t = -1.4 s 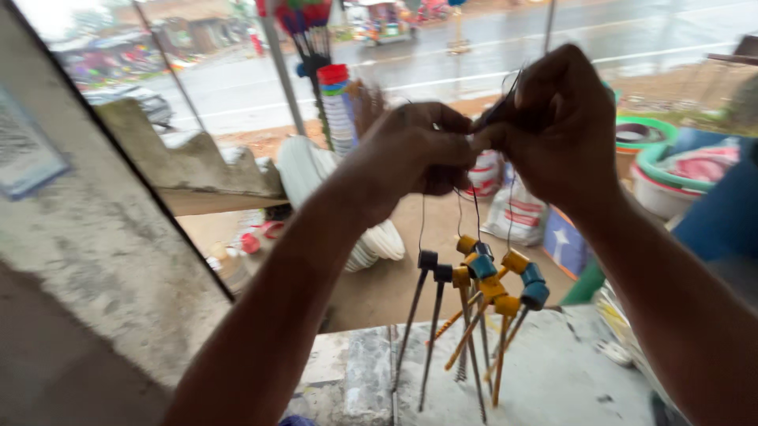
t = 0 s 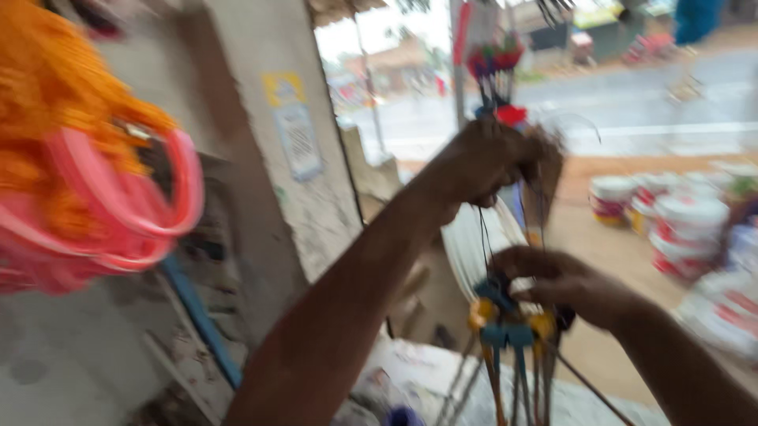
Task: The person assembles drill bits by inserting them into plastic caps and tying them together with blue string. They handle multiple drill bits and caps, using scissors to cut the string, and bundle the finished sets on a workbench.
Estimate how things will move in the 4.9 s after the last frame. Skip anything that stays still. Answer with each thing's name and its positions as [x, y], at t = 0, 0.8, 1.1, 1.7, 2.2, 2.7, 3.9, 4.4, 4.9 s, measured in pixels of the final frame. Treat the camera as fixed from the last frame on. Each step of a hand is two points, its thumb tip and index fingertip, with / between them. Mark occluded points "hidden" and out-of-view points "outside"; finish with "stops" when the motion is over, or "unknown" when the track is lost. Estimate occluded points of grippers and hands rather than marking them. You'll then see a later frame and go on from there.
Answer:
bundle of drill bits with colored plastic caps: [512, 349] [607, 344] [628, 359] outside outside outside outside outside outside
left hand: [533, 154]/[523, 179] [649, 159]/[638, 174] [671, 175]/[664, 183] outside outside outside outside outside outside
right hand: [519, 292]/[494, 263] outside outside/[592, 399] outside outside outside outside outside outside

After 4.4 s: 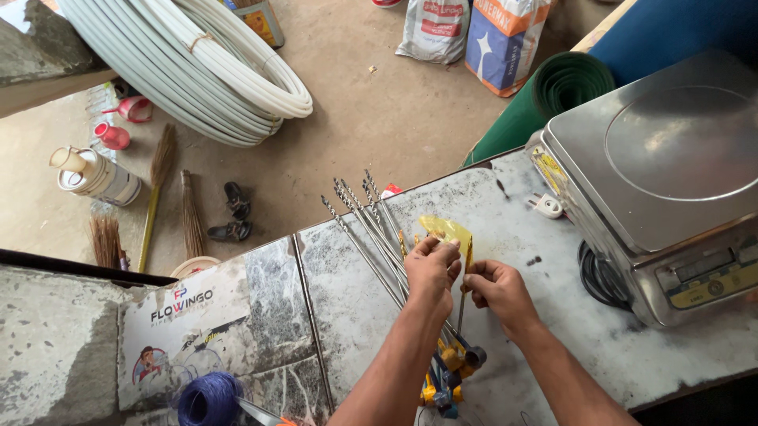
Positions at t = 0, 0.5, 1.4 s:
bundle of drill bits with colored plastic caps: [426, 322] [421, 314] [421, 308]
left hand: [456, 233]/[448, 230] [445, 251]/[443, 250] [474, 272]/[466, 276]
right hand: [460, 271]/[458, 270] [452, 265]/[443, 265] [448, 271]/[446, 275]

